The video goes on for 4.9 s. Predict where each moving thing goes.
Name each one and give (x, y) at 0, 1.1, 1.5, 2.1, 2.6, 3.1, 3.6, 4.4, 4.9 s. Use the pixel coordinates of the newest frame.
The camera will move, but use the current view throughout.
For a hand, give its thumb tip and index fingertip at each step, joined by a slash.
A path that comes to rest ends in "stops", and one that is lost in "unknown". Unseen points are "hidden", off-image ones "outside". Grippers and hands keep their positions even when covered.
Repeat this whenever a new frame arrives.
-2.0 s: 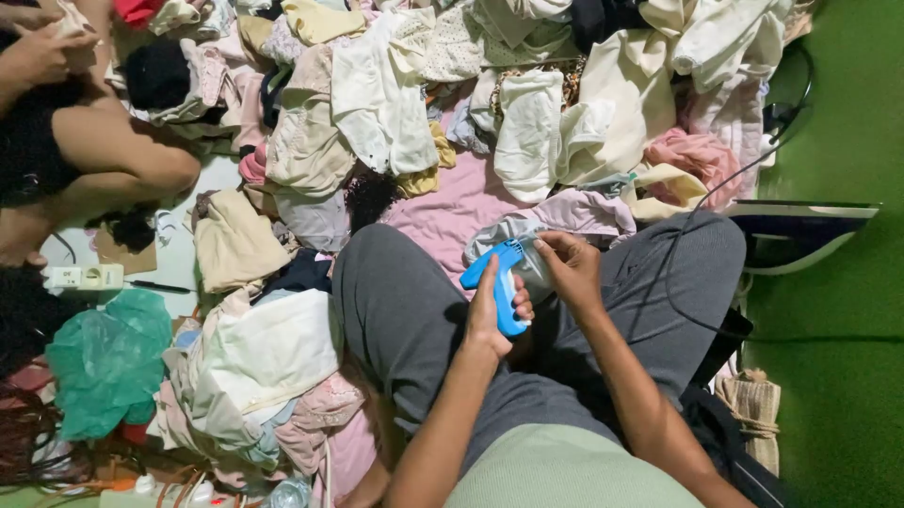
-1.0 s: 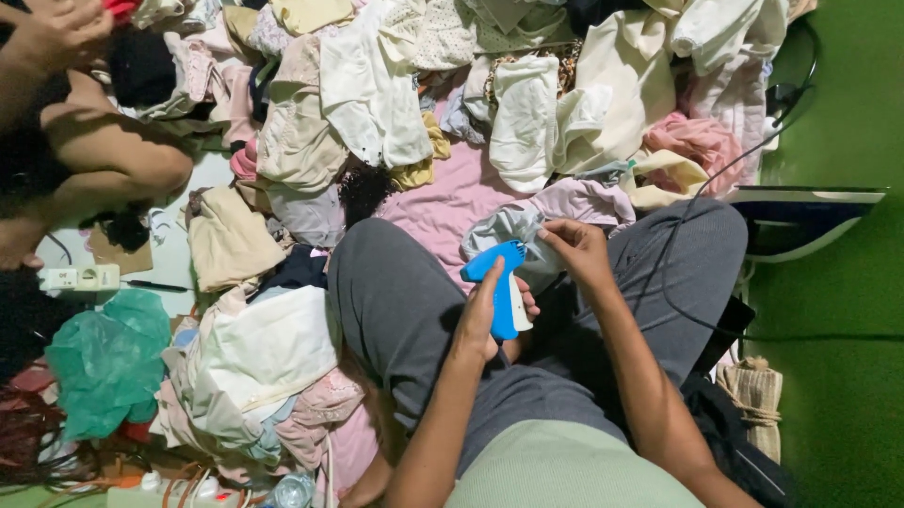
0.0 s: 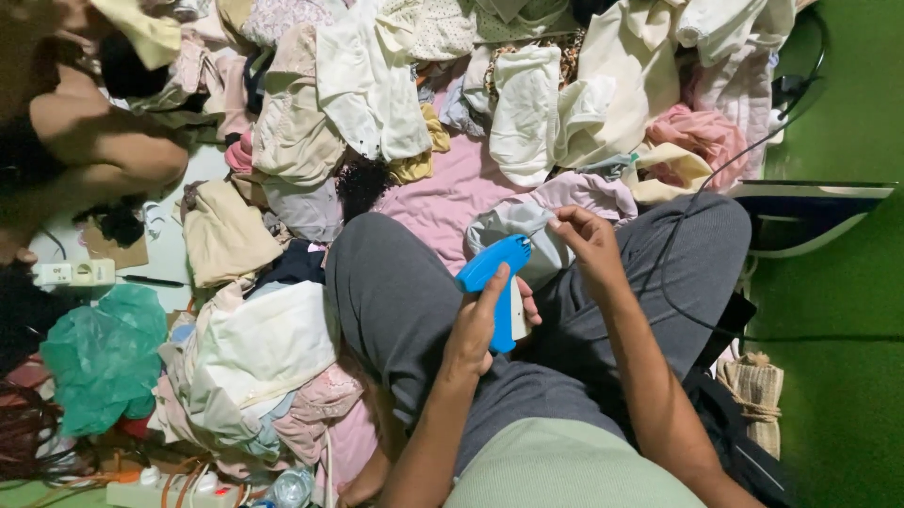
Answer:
blue tagging gun: (500, 282) (504, 269) (489, 264) (484, 222) stops
pale blue-grey garment: (520, 236) (510, 232) (529, 235) (526, 243) (523, 243) (525, 252) (525, 254) stops
left hand: (503, 266)/(529, 296) (513, 254)/(525, 285) (510, 243)/(523, 275) (438, 212)/(431, 204) (379, 176)/(388, 176) (420, 153)/(415, 146) (512, 168)/(511, 162) (538, 194)/(537, 188) (543, 212)/(541, 198)
right hand: (548, 219)/(548, 217) (533, 229)/(531, 221) (555, 209)/(553, 206) (549, 224)/(560, 209) (541, 219)/(553, 201) (536, 218)/(537, 192) (534, 223)/(534, 220) (540, 229)/(541, 220) (542, 225)/(542, 218)

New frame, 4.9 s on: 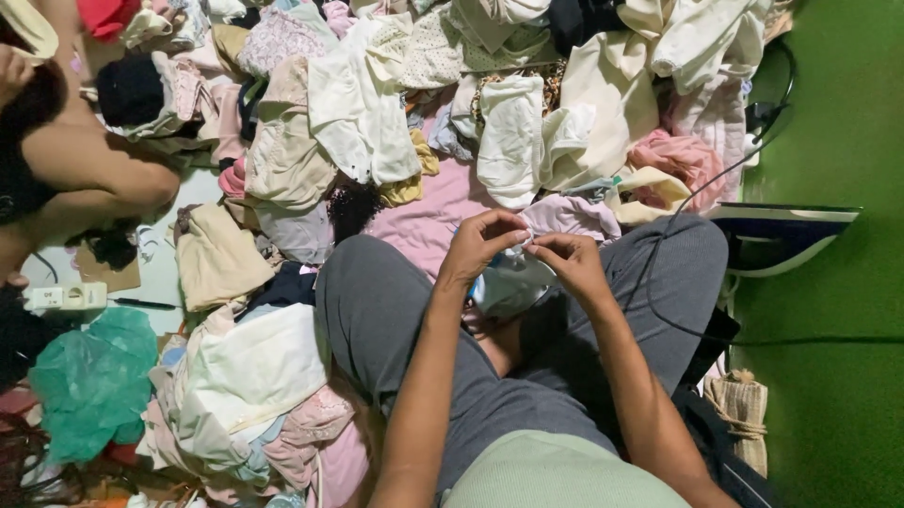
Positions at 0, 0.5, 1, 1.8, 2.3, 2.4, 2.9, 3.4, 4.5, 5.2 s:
left hand: (528, 235)/(526, 221) (534, 216)/(530, 209) (523, 243)/(524, 239) (511, 263)/(515, 264) (511, 263)/(517, 262) (512, 263)/(518, 263) (512, 260)/(518, 261) (513, 261)/(520, 261) (501, 254)/(508, 258) (513, 231)/(515, 224)
right hand: (528, 247)/(527, 240) (527, 262)/(528, 232) (530, 265)/(529, 235) (525, 272)/(523, 236) (522, 272)/(520, 234) (521, 273)/(520, 234) (522, 269)/(524, 233) (522, 268)/(523, 233) (513, 269)/(511, 262) (526, 237)/(526, 238)

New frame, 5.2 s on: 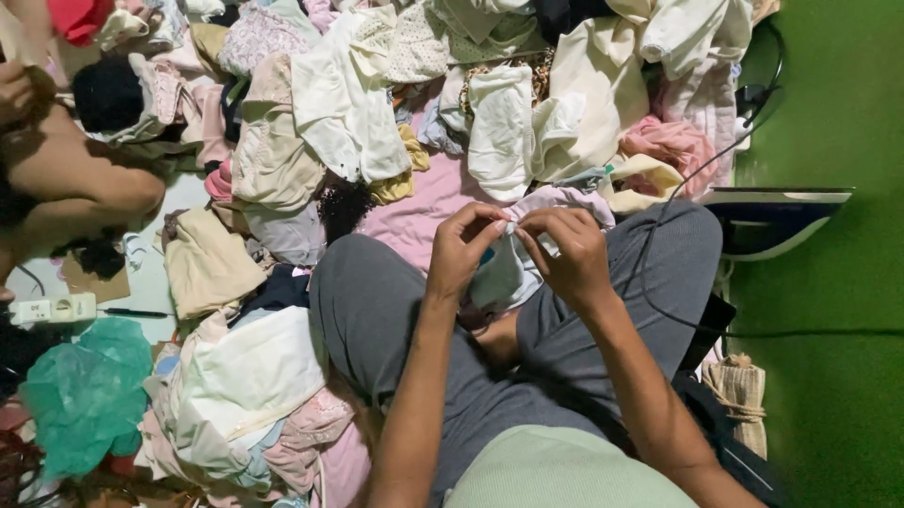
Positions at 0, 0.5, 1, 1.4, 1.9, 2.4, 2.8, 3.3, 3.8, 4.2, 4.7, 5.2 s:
pale blue-grey garment: (501, 274) (501, 275) (509, 273) (514, 258) (511, 259) (510, 260) (513, 260) (505, 278) (507, 278) (509, 278) stops
small pink tag: hidden hidden hidden hidden hidden hidden (603, 176) (515, 240) (515, 241) (516, 241) (519, 241) (515, 247)
left hand: (506, 224)/(507, 215) (504, 221)/(508, 215) (519, 242)/(521, 228) (505, 244)/(502, 235) (497, 240)/(496, 232) (490, 238)/(487, 231) (499, 232)/(500, 224) (507, 243)/(509, 232) (515, 247)/(515, 240) (516, 245)/(516, 239) (516, 244)/(519, 241) (513, 245)/(519, 246)
right hand: (519, 229)/(520, 230) (516, 226)/(516, 228) (516, 224)/(518, 222) (626, 179)/(631, 172) (632, 175)/(646, 172) (631, 170)/(632, 173) (606, 179)/(611, 169) (522, 238)/(521, 220) (520, 240)/(520, 221) (520, 239)/(520, 220) (520, 240)/(518, 220) (517, 247)/(513, 227)

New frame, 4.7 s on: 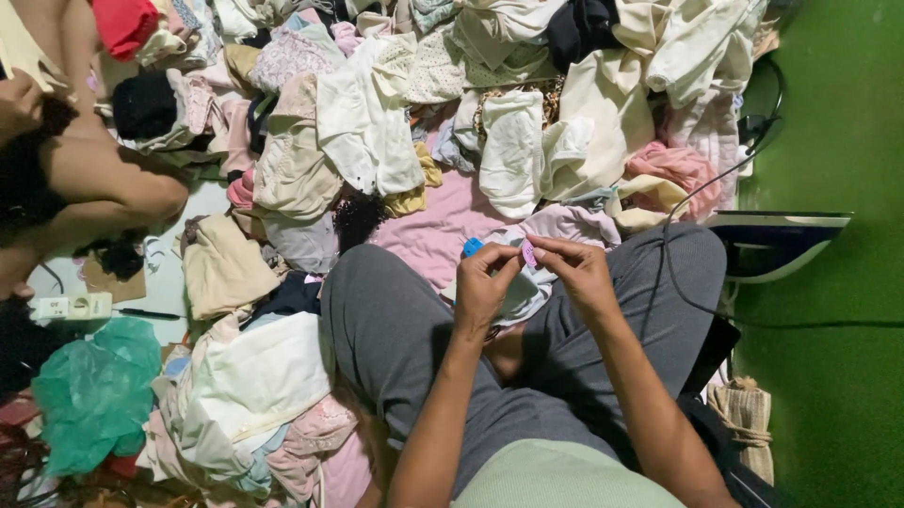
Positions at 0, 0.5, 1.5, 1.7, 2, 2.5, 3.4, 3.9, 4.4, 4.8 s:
left hand: (525, 257)/(528, 254) (523, 257)/(528, 259) (523, 259)/(530, 257) (525, 259)/(533, 257) (520, 263)/(525, 256) (505, 267)/(516, 251) (526, 261)/(522, 252) (524, 261)/(523, 253) (522, 265)/(521, 258) (518, 267)/(517, 260)
right hand: (529, 253)/(528, 234) (526, 260)/(523, 241) (534, 254)/(539, 256) (529, 257)/(533, 254) (535, 251)/(534, 246) (537, 259)/(536, 252) (527, 265)/(530, 256) (527, 264)/(530, 255) (526, 266)/(529, 239) (520, 266)/(518, 238)

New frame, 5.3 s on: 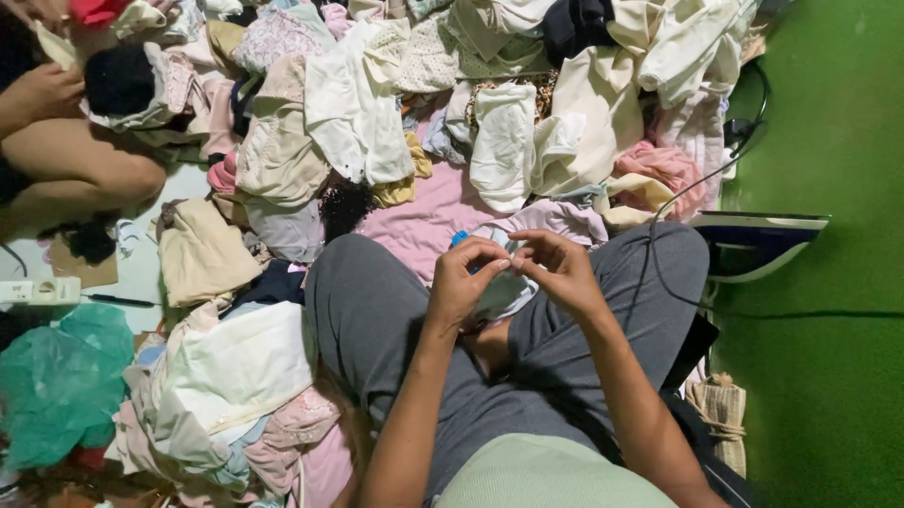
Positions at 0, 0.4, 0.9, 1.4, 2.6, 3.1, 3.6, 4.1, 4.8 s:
pale blue-grey garment: (501, 286) (501, 284) (565, 208) hidden hidden hidden hidden hidden hidden
small white garment: (503, 145) (503, 145) (503, 145) (503, 145) (508, 140) (498, 280) (534, 271) (509, 260) (520, 265)
left hand: (509, 261)/(508, 256) (505, 255)/(505, 252) (441, 255)/(441, 242) (438, 262)/(443, 255) (530, 191)/(526, 175) (486, 247)/(488, 228) (471, 265)/(469, 254) (495, 240)/(492, 222) (474, 282)/(451, 252)
right hand: (509, 265)/(508, 234) (498, 294)/(497, 236) (607, 141)/(603, 134) (644, 33)/(649, 14) (550, 235)/(550, 216) (526, 233)/(518, 220) (593, 242)/(579, 231) (516, 251)/(521, 251) (539, 257)/(534, 250)

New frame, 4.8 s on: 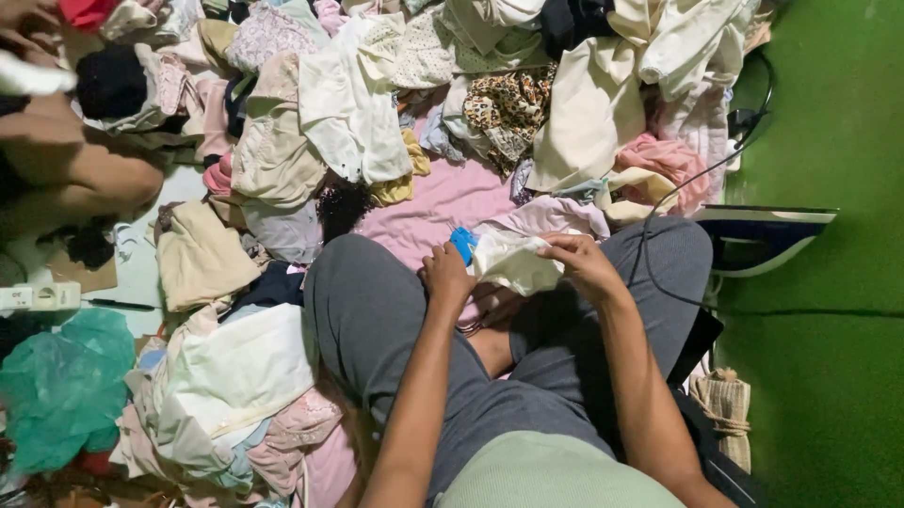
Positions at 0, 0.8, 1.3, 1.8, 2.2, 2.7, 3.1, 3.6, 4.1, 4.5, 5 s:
blue tagging gun: (460, 251) (469, 252) (463, 257) (497, 293) (493, 290) (496, 301) (481, 322) (474, 340) (481, 328) (477, 334) (479, 339)
small white garment: (517, 261) (528, 263) (528, 254) (511, 252) (498, 251) stops
left hand: (473, 278)/(449, 248) (479, 270)/(461, 254) (473, 258)/(461, 259) (510, 313)/(509, 300) (512, 305)/(509, 295) (516, 297)/(500, 295) (515, 287)/(500, 307) (504, 275)/(493, 287) (505, 279)/(488, 298) (513, 285)/(492, 303) (516, 292)/(488, 303)
right hand: (537, 253)/(531, 246) (552, 248)/(548, 244) (565, 244)/(561, 241) (537, 248)/(535, 240) (525, 250)/(524, 241) (525, 255)/(520, 243) (519, 257)/(517, 245) stops

